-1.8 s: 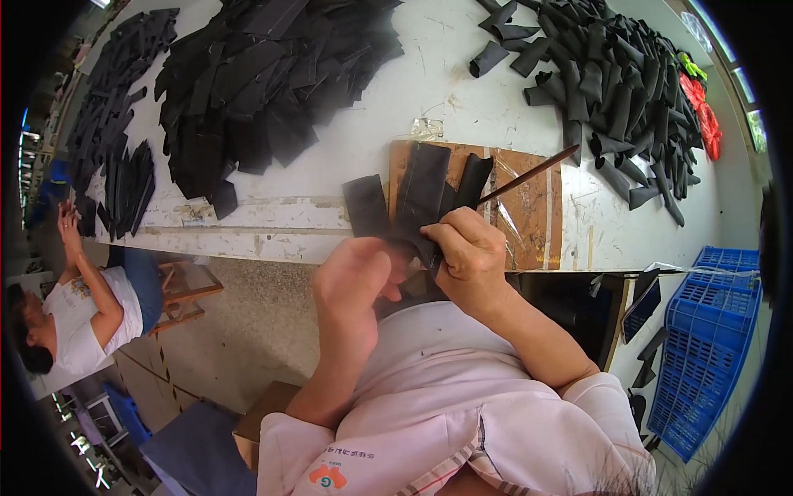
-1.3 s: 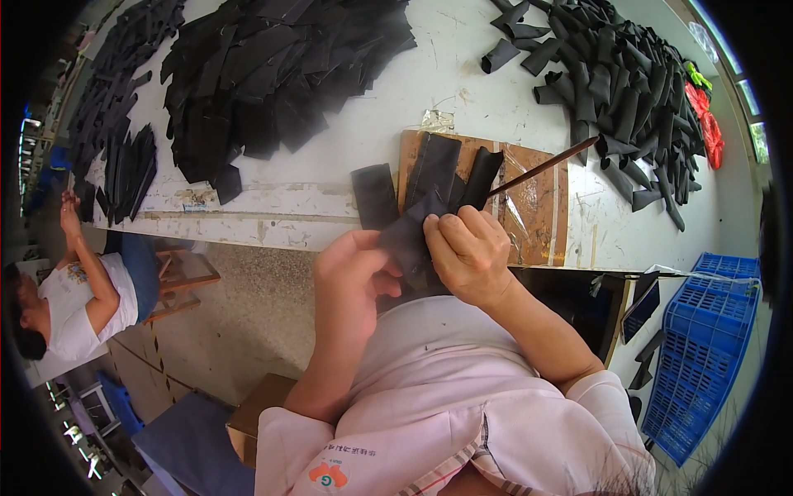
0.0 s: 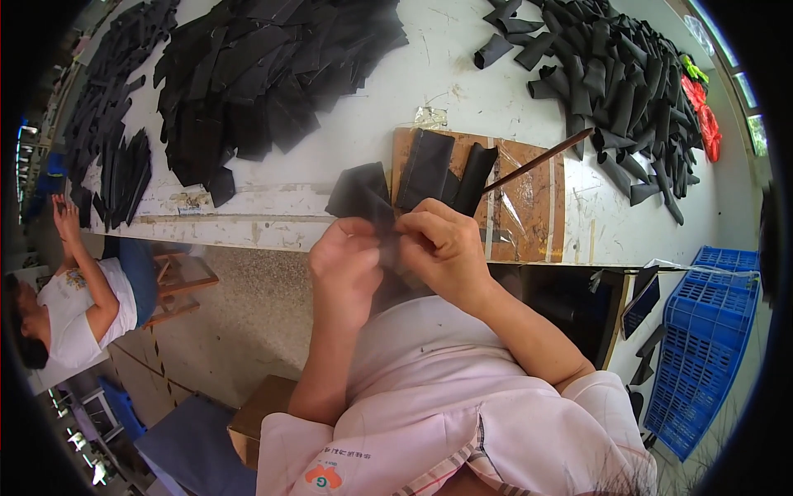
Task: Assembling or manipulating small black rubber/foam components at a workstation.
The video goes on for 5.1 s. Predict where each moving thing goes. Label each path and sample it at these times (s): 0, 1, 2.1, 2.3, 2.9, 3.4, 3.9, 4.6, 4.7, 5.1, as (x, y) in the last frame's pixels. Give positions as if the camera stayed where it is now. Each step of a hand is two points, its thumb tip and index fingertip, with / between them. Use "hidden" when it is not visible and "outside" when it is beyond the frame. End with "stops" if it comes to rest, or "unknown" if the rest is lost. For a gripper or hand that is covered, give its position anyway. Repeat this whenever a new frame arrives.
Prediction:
black fabric sleeve: (375, 211) (422, 251) (569, 186) (509, 168) (524, 168) (501, 154) (530, 166) (539, 150) (547, 145) hidden
left hand: (373, 252)/(368, 225) (404, 263)/(403, 246) (537, 156)/(548, 126) (487, 159)/(480, 133) (522, 144)/(510, 102) (504, 160)/(512, 132) (552, 172)/(550, 152) (462, 141)/(468, 128) (444, 144)/(448, 130) (315, 193)/(301, 184)
right hand: (402, 240)/(401, 231) (433, 238)/(435, 244) (558, 130)/(544, 160) (515, 154)/(509, 181) (516, 152)/(509, 178) (506, 188)/(527, 189) (505, 192)/(503, 182) (523, 181)/(531, 179) (533, 177)/(539, 172) (603, 149)/(572, 163)

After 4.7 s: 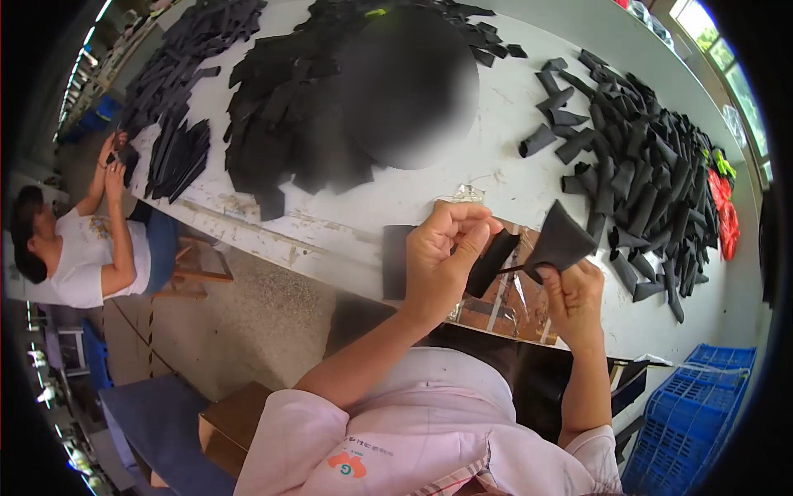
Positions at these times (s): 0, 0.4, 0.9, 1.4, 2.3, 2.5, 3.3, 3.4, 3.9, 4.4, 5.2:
black fabric sleeve: (395, 260) (395, 260) (395, 260) (395, 260) (395, 260) (395, 260) (388, 279) (401, 298) (412, 287) (419, 286) (427, 288)
left hand: (472, 229)/(478, 217) (352, 237)/(341, 226) (346, 231)/(341, 228) (347, 232)/(344, 230) (383, 238)/(367, 234) (381, 239)/(373, 243) (373, 257)/(368, 256) (386, 274)/(381, 270) (358, 328)/(359, 303) (390, 323)/(388, 310) (396, 314)/(394, 305)
right hand: (540, 268)/(546, 264) (609, 248)/(580, 257) (557, 278)/(544, 292) (553, 277)/(543, 290) (553, 280)/(544, 291) (549, 281)/(541, 290) (483, 330)/(484, 320) (440, 333)/(435, 315) (412, 288)/(398, 286) (419, 285)/(405, 285) (414, 297)/(414, 286)

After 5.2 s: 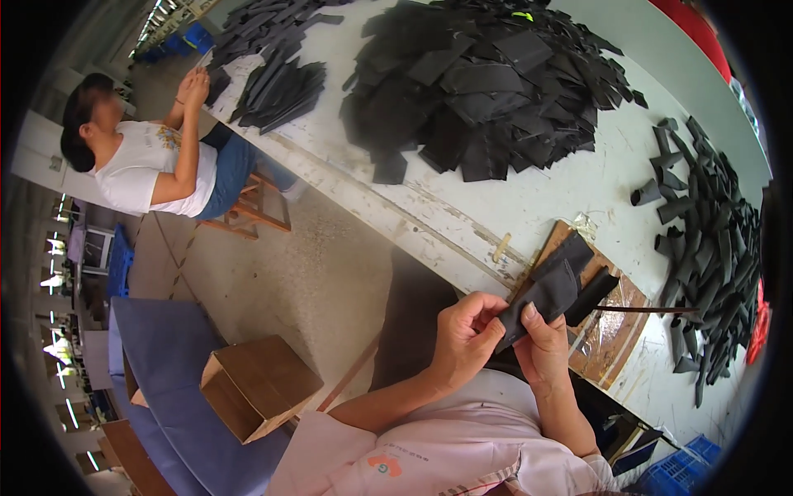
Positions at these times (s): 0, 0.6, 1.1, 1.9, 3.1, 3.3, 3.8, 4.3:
black fabric sleeve: (535, 301) (535, 285) (544, 296) (540, 304) (538, 319) (535, 320) (540, 311) (543, 304)
left hand: (503, 318)/(505, 309) (503, 302)/(502, 295) (517, 313)/(521, 304) (519, 314)/(518, 310) (527, 324)/(524, 319) (526, 321)/(525, 316) (528, 327)/(533, 309) (526, 310)/(530, 298)
right hand: (528, 307)/(530, 295) (530, 316)/(532, 330) (520, 330)/(534, 321) (525, 327)/(537, 318) (528, 330)/(539, 322) (534, 326)/(539, 320) (542, 322)/(544, 319) (548, 317)/(543, 326)

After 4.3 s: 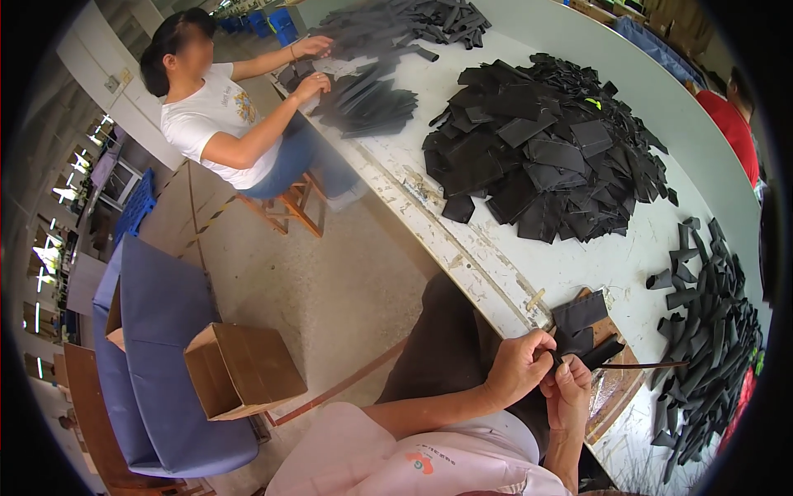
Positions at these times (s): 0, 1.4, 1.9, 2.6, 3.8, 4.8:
black fabric sleeve: (559, 355) (535, 365) (543, 375) (551, 383) (562, 399) (672, 369)
left hand: (545, 355)/(551, 345) (518, 360)/(543, 332) (540, 372)/(553, 361) (535, 394)/(565, 350) (558, 391)/(566, 377) (668, 349)/(679, 340)
right hand: (565, 362)/(558, 370) (547, 370)/(545, 372) (554, 372)/(556, 380) (563, 388)/(560, 390) (582, 391)/(566, 403) (687, 351)/(669, 364)

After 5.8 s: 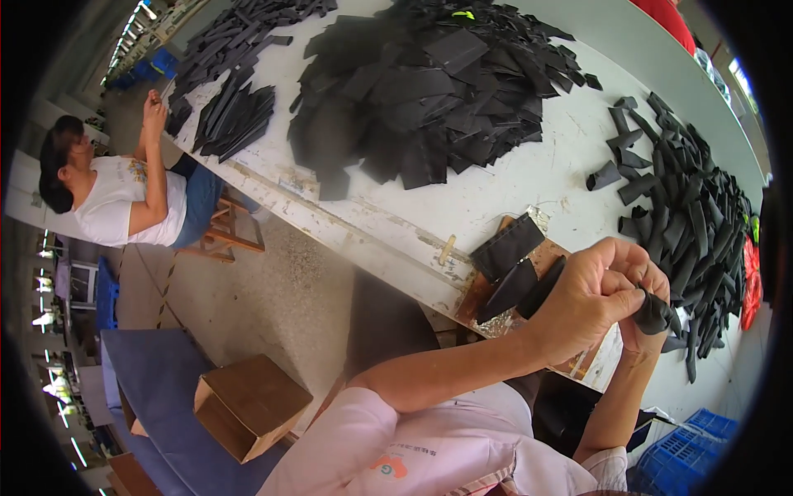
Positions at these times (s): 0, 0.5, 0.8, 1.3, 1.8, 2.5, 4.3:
black fabric sleeve: (654, 315) (640, 281) (633, 288) (630, 286) (630, 296) (644, 290) (608, 312)
left hand: (637, 290)/(641, 264) (612, 259)/(620, 248) (611, 282)/(616, 270) (608, 270)/(614, 262) (606, 284)/(612, 276) (612, 283)/(624, 273) (599, 306)/(612, 290)
right hand: (640, 280)/(633, 281) (633, 286)/(632, 268) (634, 282)/(623, 272) (625, 285)/(623, 277) (627, 294)/(624, 286) (634, 289)/(629, 271) (613, 291)/(604, 295)

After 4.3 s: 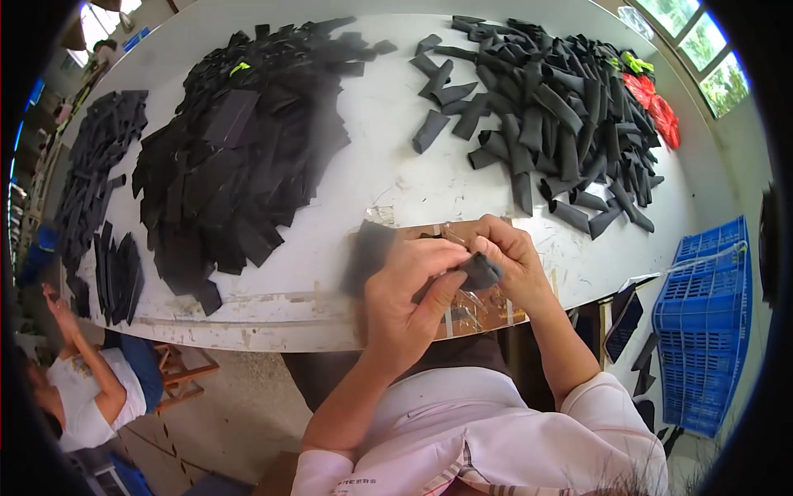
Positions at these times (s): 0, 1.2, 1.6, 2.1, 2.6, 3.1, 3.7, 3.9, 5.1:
black fabric sleeve: (477, 272) (451, 275) (454, 269) (430, 286) (561, 110) hidden hidden hidden hidden
black fabric sleeve: (368, 254) (368, 254) (368, 254) (368, 254) (368, 254) (320, 291) (419, 365) (401, 381) (343, 326)
left hand: (458, 277)/(460, 255) (483, 268)/(473, 257) (480, 263)/(466, 255) (417, 280)/(416, 248) (350, 263)/(328, 250) (330, 304)/(326, 297) (412, 381)/(417, 360) (352, 368)/(375, 358) (341, 368)/(335, 363)
right hand: (472, 248)/(471, 253) (442, 293)/(449, 279) (437, 292)/(441, 281) (437, 290)/(452, 281) (527, 176)/(490, 201) (399, 356)/(406, 337) (416, 364)/(424, 354) (405, 370)/(407, 363) (353, 368)/(346, 357)

